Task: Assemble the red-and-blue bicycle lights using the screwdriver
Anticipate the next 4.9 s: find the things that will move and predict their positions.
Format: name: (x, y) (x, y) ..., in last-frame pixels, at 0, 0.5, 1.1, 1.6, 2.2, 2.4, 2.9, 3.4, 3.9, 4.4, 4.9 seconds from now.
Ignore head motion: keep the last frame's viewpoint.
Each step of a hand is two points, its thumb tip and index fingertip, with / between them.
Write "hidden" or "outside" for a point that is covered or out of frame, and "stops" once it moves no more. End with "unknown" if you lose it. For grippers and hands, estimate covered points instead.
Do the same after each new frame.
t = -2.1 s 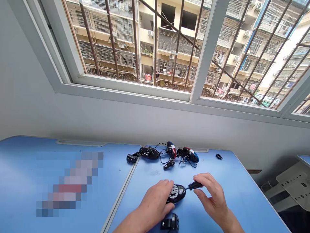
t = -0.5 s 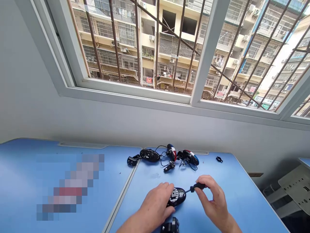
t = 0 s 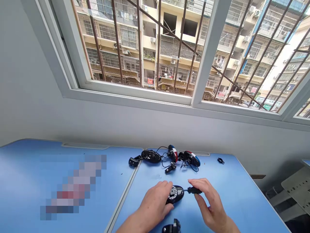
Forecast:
black-handled screwdriver: (192, 190) (192, 188) (193, 188) (192, 185) (191, 185) (191, 184) (191, 184) (193, 201) (192, 209) (193, 185) (192, 185)
left hand: (169, 208)/(171, 198) (169, 208)/(171, 199) (169, 207)/(171, 197) (166, 202)/(169, 192) (166, 203)/(170, 191) (166, 202)/(170, 192) (165, 203)/(170, 192) (166, 202)/(170, 193) (166, 202)/(169, 191) (166, 202)/(168, 192) (168, 200)/(173, 189)
right hand: (199, 195)/(192, 185) (200, 192)/(196, 183) (199, 191)/(196, 184) (198, 187)/(195, 179) (199, 188)/(196, 180) (199, 187)/(196, 179) (200, 188)/(196, 179) (197, 181)/(193, 177) (195, 202)/(194, 195) (195, 184)/(197, 192) (193, 177)/(190, 181)

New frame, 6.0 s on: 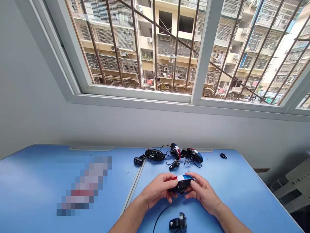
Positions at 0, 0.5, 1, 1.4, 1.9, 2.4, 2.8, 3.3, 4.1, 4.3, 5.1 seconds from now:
black bicycle light body: (182, 186) (179, 186) (180, 188) (179, 187) (179, 186) (179, 188) (178, 177) (175, 174) (184, 182) (184, 183) (179, 185)
red, white and blue light cover: (181, 178) (180, 180) (180, 182) (179, 181) (179, 179) (179, 181) (175, 172) (173, 167) (180, 175) stops
left hand: (181, 181)/(179, 185) (177, 191)/(182, 176) (179, 193)/(182, 180) (180, 193)/(182, 179) (181, 191)/(182, 178) (181, 193)/(182, 180) (180, 178)/(178, 177) (175, 172)/(177, 172) (183, 181)/(186, 176) (184, 182)/(189, 177) (181, 178)/(181, 185)
right hand: (190, 181)/(185, 174) (190, 177)/(186, 176) (190, 178)/(187, 177) (191, 178)/(187, 179) (191, 176)/(188, 179) (191, 179)/(188, 180) (191, 182)/(188, 180) (182, 186)/(183, 185) (177, 198)/(176, 195) (175, 198)/(175, 193) (192, 182)/(193, 182)

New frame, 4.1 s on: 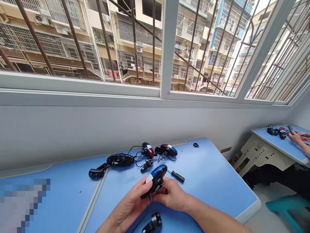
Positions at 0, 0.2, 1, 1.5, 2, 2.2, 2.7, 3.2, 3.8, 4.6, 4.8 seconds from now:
black bicycle light body: (155, 183) (156, 184) (151, 187) (155, 199) (154, 195) (155, 194) (153, 192) (150, 198) stops
red, white and blue light cover: (152, 176) (151, 177) (150, 178) (153, 191) (153, 186) (153, 185) (154, 182) (159, 185) (159, 188) (156, 189) (156, 189)
left hand: (154, 183)/(159, 175) (155, 183)/(161, 176) (152, 179)/(155, 186) (156, 196)/(154, 195) (156, 187)/(152, 185) (155, 189)/(152, 183) (155, 190)/(154, 181) (150, 200)/(153, 174) (148, 205)/(156, 181) (150, 204)/(156, 187) (150, 204)/(156, 188)
right hand: (152, 200)/(150, 198) (149, 202)/(149, 197) (166, 179)/(168, 179) (160, 187)/(171, 195) (157, 187)/(167, 193) (158, 185)/(166, 193) (159, 182)/(167, 189) (164, 174)/(169, 195) (168, 179)/(173, 186) (152, 175)/(152, 184) (152, 174)/(152, 182)

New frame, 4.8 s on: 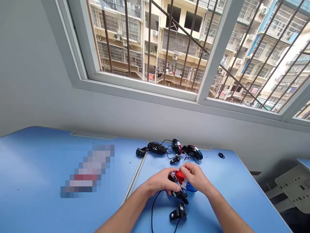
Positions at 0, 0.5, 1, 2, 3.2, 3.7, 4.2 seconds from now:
black bicycle light body: (178, 188) (177, 187) (175, 184) (175, 184) (181, 180) stops
red, white and blue light cover: (185, 181) (185, 181) (209, 165) (229, 164) (231, 167) stops
left hand: (179, 191)/(183, 180) (179, 191)/(184, 177) (178, 182)/(176, 167) (178, 182)/(178, 170) (178, 190)/(183, 167) (175, 190)/(183, 180) (174, 189)/(179, 168)
right hand: (181, 167)/(180, 174) (189, 193)/(184, 177) (210, 173)/(210, 160) (228, 167)/(232, 160) (185, 192)/(182, 176) (186, 194)/(184, 179) (180, 196)/(183, 181)

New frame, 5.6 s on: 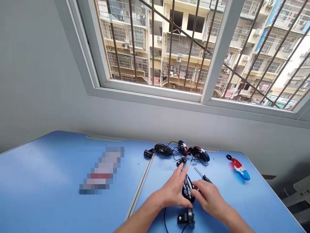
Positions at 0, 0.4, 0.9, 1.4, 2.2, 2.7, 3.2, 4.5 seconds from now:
left hand: (191, 212)/(186, 166) (189, 208)/(186, 167) (189, 211)/(186, 166) (189, 208)/(186, 166) (188, 203)/(191, 166) (187, 201)/(186, 164) (188, 199)/(188, 163) (190, 202)/(192, 179)
right hand: (194, 188)/(190, 188) (198, 170)/(190, 167) (195, 177)/(187, 176) (194, 179)/(186, 175) (194, 175)/(186, 175) (195, 177)/(186, 173) (192, 175)/(184, 173) (193, 173)/(189, 176)

